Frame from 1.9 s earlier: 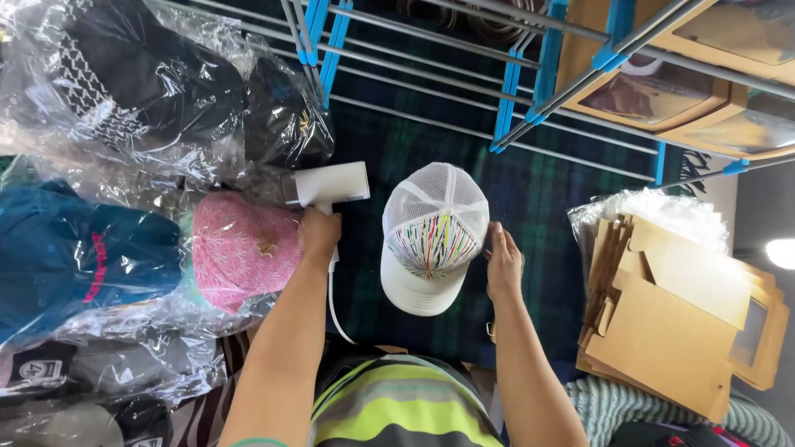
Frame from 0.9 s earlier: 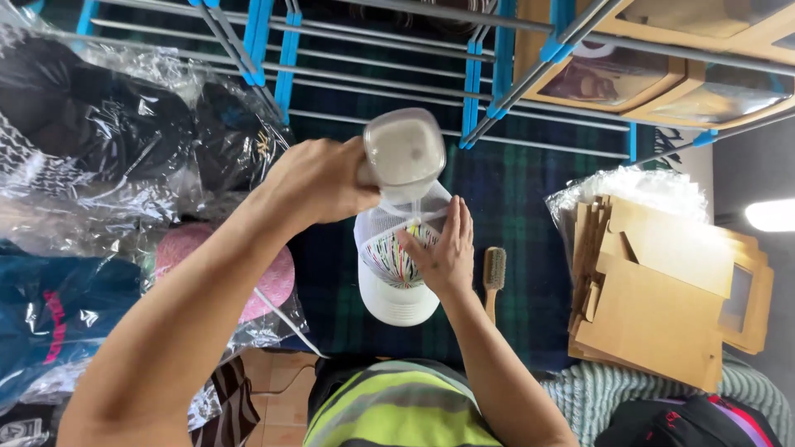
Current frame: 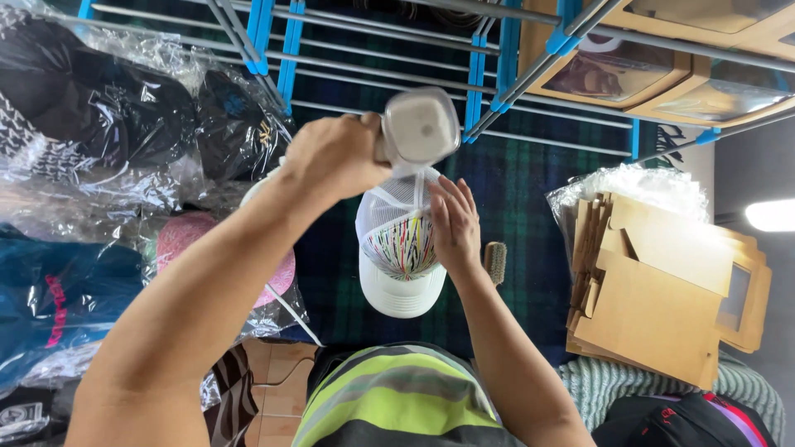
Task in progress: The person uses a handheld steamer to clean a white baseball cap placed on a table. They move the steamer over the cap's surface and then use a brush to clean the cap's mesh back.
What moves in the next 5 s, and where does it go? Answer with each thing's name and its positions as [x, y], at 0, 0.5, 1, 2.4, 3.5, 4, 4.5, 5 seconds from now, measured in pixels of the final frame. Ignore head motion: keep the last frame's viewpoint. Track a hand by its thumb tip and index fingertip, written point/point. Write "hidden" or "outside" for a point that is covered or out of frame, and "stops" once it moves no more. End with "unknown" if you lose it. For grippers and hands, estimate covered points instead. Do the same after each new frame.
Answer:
white handheld steamer: [415, 134] [424, 170] [432, 173] [446, 184] [426, 184] [454, 197] [452, 181] [405, 146]
left hand: [387, 167]/[368, 141] [387, 202]/[376, 169] [403, 200]/[386, 172] [403, 203]/[398, 181] [386, 206]/[380, 178] [412, 210]/[412, 177] [409, 202]/[404, 178] [380, 190]/[356, 159]
right hand: [434, 199]/[428, 183] [421, 212]/[424, 198] [416, 217]/[425, 191] [399, 232]/[457, 194] [396, 232]/[457, 194] [397, 233]/[450, 204] [398, 233]/[458, 199] [395, 237]/[460, 188]

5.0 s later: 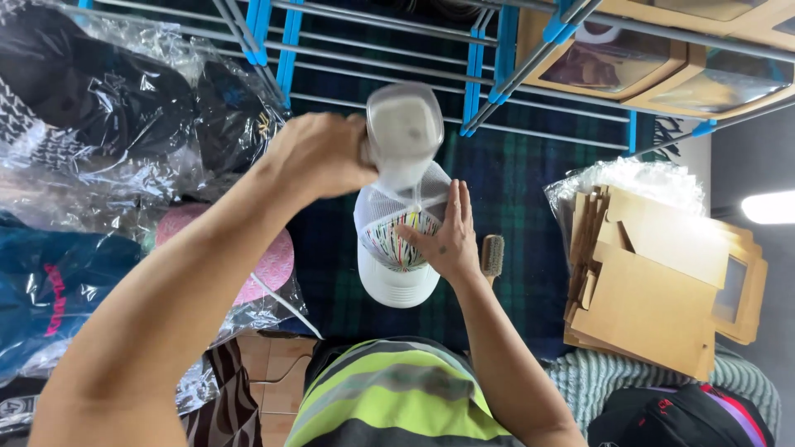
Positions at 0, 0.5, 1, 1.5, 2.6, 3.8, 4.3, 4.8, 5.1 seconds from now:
white handheld steamer: [401, 137] [445, 166] [442, 187] [396, 107] [337, 140] [312, 195] [361, 175] [376, 177] [389, 174]
left hand: [376, 180]/[353, 150] [406, 191]/[399, 167] [400, 205]/[395, 177] [379, 134]/[375, 123] [334, 169]/[303, 159] [317, 217]/[309, 216] [353, 207]/[326, 191] [357, 212]/[331, 190] [367, 203]/[342, 183]
right hand: [391, 228]/[456, 181] [393, 230]/[449, 185] [392, 234]/[443, 196] [438, 194]/[456, 175] [437, 169]/[433, 159] [439, 167]/[437, 162] [412, 185]/[412, 161] stops

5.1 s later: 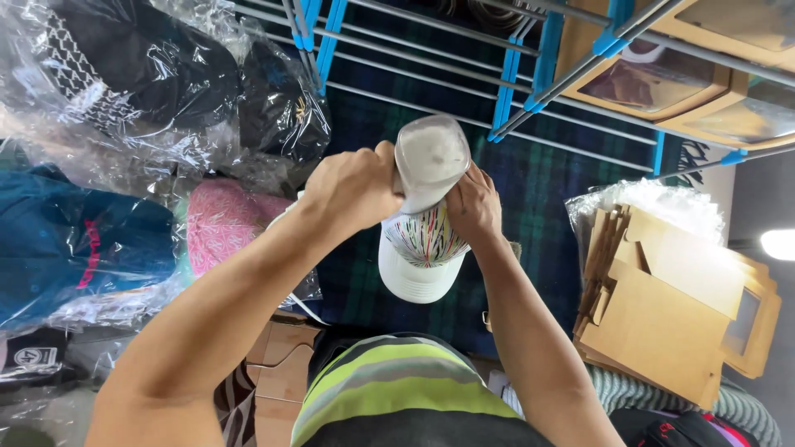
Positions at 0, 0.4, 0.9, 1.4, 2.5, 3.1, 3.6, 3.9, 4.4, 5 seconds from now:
white handheld steamer: [427, 164] [363, 171] [330, 214] [335, 210] [384, 109] [350, 209] [551, 201] [518, 170] [478, 144] [525, 203]
left hand: [403, 189]/[379, 168] [361, 205]/[344, 191] [340, 234]/[333, 242] [346, 230]/[339, 248] [389, 148]/[367, 135] [379, 240]/[370, 237] [445, 204]/[434, 180] [408, 164]/[409, 153] stops
right hand: [446, 176]/[445, 161] [448, 175]/[454, 153] [450, 174]/[456, 152] [469, 170]/[465, 158] [473, 172]/[471, 159] [406, 272]/[424, 234] [523, 236]/[543, 213] [518, 208]/[521, 193] [489, 178]/[503, 147] [535, 220]/[524, 226]

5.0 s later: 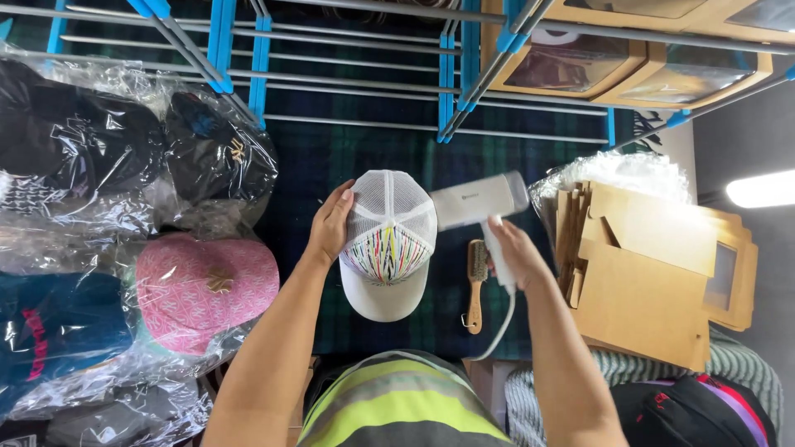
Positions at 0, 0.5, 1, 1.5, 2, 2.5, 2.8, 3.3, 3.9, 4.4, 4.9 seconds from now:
white handheld steamer: [481, 205] [461, 210] [465, 220] [452, 203] [435, 189] [443, 193] [442, 189] [468, 173] [484, 186] [485, 233] [478, 190]
left hand: [350, 190]/[358, 179] [349, 191]/[356, 179] [390, 192]/[397, 180] [386, 182]/[393, 171] [389, 178]/[393, 168] [389, 179]/[389, 173] [388, 179]/[389, 170] [389, 176]/[387, 170] [386, 179]/[386, 168] [391, 185]/[391, 171] [392, 182]/[393, 170]
right hand: [491, 221]/[486, 227] [463, 249]/[483, 237] [465, 260]/[490, 235] [454, 247]/[476, 216] [452, 229]/[464, 189] [453, 231]/[469, 191] [457, 228]/[471, 188] [467, 212]/[489, 194] [491, 210]/[490, 209] [488, 264]/[492, 247] [489, 207]/[482, 216]

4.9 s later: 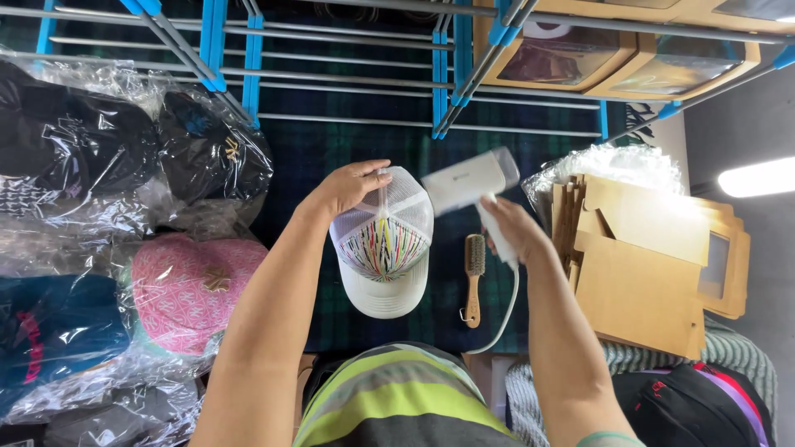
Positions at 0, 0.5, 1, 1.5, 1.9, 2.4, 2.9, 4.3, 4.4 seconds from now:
white handheld steamer: [473, 184] [473, 185] [489, 226] [450, 138] [471, 198] [463, 181] [481, 246] [445, 294] [456, 296]
left hand: [388, 177]/[388, 165] [390, 175]/[389, 163] [389, 174]/[388, 164] [384, 168]/[385, 169] [379, 165]/[388, 167] [381, 169]/[387, 172] [324, 198]/[335, 202] [351, 269]/[352, 261] [349, 269]/[351, 262]
right hand: [484, 200]/[478, 210] [480, 215]/[483, 219] [494, 247]/[493, 244] [464, 160]/[470, 156] [484, 212]/[478, 222] [468, 212]/[478, 214] [486, 265]/[482, 268] [428, 306]/[451, 296] [440, 313]/[449, 310]

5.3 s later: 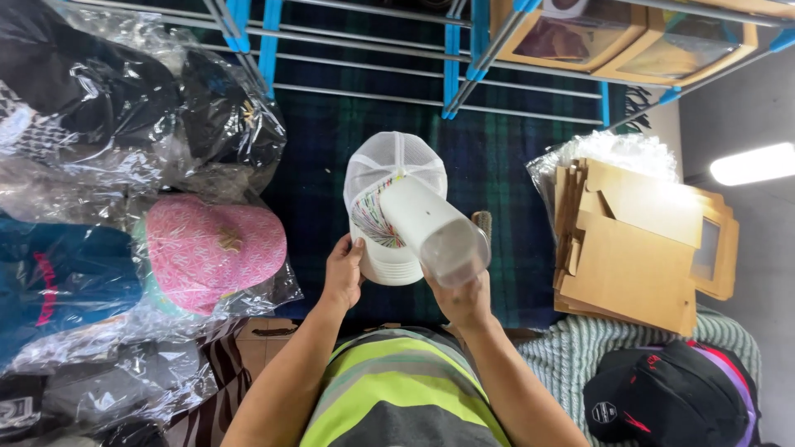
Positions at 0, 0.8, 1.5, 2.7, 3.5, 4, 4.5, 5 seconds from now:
white handheld steamer: [435, 231] [459, 274] [338, 243] [337, 266] [348, 269] [384, 239] [346, 235] [345, 268]
left hand: [359, 237]/[362, 232] [356, 237]/[361, 235] [365, 292]/[373, 264] [362, 280]/[368, 293] [379, 280]/[367, 278] [386, 268]/[357, 256] [367, 258]/[344, 244] [359, 280]/[352, 291]
right hand: [435, 285]/[445, 263] [451, 316]/[471, 287] [417, 239]/[404, 219] [389, 147]/[376, 141] [387, 148]/[378, 142] [389, 142]/[379, 139] stops

